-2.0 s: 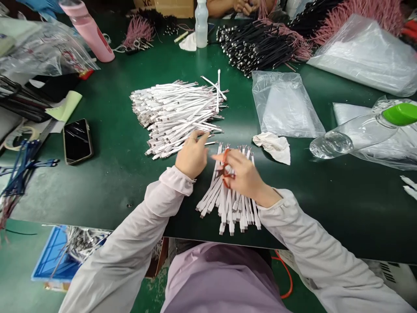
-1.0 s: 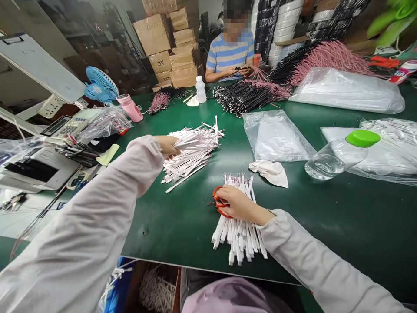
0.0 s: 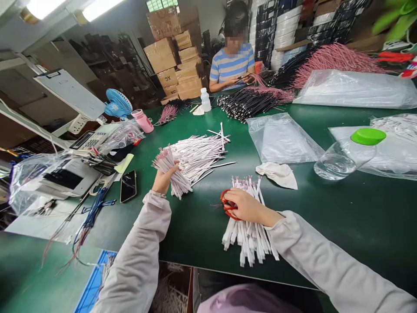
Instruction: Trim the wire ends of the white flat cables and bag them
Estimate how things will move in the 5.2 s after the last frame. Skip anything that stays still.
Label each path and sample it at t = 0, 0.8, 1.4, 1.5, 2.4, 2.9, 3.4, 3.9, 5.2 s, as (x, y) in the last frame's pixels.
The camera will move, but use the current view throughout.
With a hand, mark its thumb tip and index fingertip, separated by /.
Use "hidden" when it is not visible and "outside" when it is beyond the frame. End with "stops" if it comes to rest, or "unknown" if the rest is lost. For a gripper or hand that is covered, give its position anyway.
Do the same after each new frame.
red-handled scissors: (226, 203) (227, 204) (228, 205) (227, 206) (239, 205) (241, 205) (241, 205) (242, 206) (253, 184)
bunch of white flat cables: (172, 172) (163, 211) (154, 219) (146, 227) (196, 178) (169, 184) (210, 194) (184, 184) (228, 213)
left hand: (181, 165)/(179, 162) (177, 208)/(179, 201) (151, 230)/(163, 214) (141, 234)/(149, 225) (198, 186)/(199, 183) (185, 175)/(181, 184) (211, 199)/(211, 195) (189, 171)/(188, 172) (240, 187)/(237, 187)
right hand: (227, 204)/(231, 209) (227, 203)/(229, 209) (228, 204)/(228, 209) (228, 204)/(228, 209) (241, 205)/(244, 210) (241, 205)/(243, 210) (241, 206)/(246, 210) (240, 206)/(245, 210) (243, 183)/(237, 177)

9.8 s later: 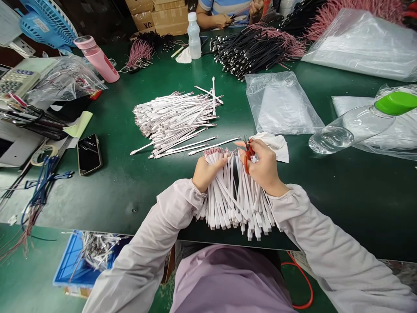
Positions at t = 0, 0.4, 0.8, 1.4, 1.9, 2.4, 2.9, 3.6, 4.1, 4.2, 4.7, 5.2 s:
red-handled scissors: (248, 155) (243, 157) (245, 157) (241, 158) (239, 158) (238, 159) (242, 156) (242, 158) (241, 158) (239, 159) (243, 158) (244, 155)
left hand: (228, 158)/(228, 157) (230, 159)/(226, 159) (230, 160)/(228, 157) (230, 159)/(226, 159) (230, 159)/(225, 161) (231, 160)/(226, 160) (228, 159)/(225, 160) stops
right hand: (242, 152)/(235, 148) (239, 157)/(230, 153) (241, 155)/(237, 158) (238, 158)/(230, 156) (236, 158)/(227, 151) (235, 159)/(228, 155) (238, 157)/(230, 152) (238, 158)/(233, 159) (237, 158)/(232, 157) (236, 158)/(232, 159) (236, 155)/(232, 155) (234, 154)/(231, 157)

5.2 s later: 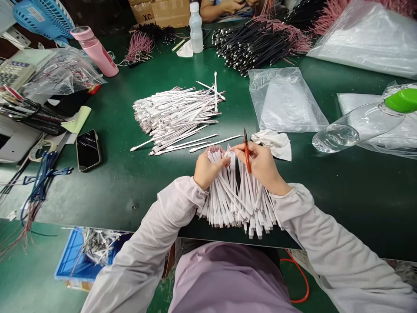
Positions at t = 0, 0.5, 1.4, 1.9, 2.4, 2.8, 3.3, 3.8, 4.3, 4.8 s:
right hand: (236, 151)/(233, 154) (234, 151)/(235, 154) (235, 152)/(235, 155) (240, 152)/(233, 148) (240, 156)/(230, 145) (236, 157)/(226, 148) (241, 155)/(232, 150) (237, 152)/(233, 152) (235, 152)/(234, 155) (240, 151)/(236, 150)

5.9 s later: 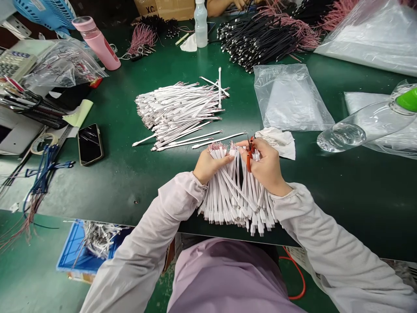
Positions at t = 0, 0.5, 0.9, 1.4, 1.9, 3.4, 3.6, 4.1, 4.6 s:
right hand: (242, 150)/(237, 148) (241, 151)/(234, 148) (240, 150)/(238, 151) (241, 155)/(232, 149) (239, 153)/(231, 145) (243, 146)/(247, 150) (246, 147)/(245, 147) (244, 154)/(233, 148) (243, 154)/(234, 149)

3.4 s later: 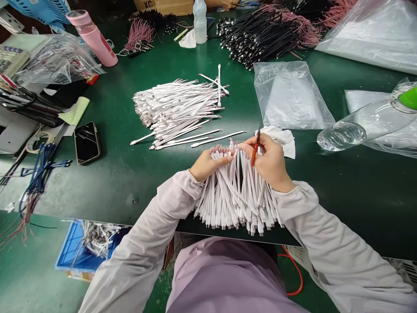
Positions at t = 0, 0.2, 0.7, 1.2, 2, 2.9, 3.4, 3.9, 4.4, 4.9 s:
red-handled scissors: (255, 148) (256, 148) (249, 154) (248, 154) (249, 154) (246, 151) (260, 146) (250, 153) (247, 147) (246, 146)
left hand: (238, 158)/(235, 155) (236, 156)/(233, 153) (234, 155)/(230, 153) (234, 156)/(230, 154) (237, 157)/(230, 155) (233, 153)/(226, 156) (234, 153)/(226, 154) (236, 152)/(226, 155) (231, 145)/(225, 155) (231, 146)/(225, 156)
right hand: (243, 145)/(247, 149) (246, 146)/(244, 146) (244, 153)/(233, 147) (243, 153)/(233, 148) (243, 154)/(234, 152) (257, 152)/(248, 149) (255, 145)/(247, 137) (245, 152)/(238, 152) (255, 147)/(245, 144) (252, 144)/(245, 140)

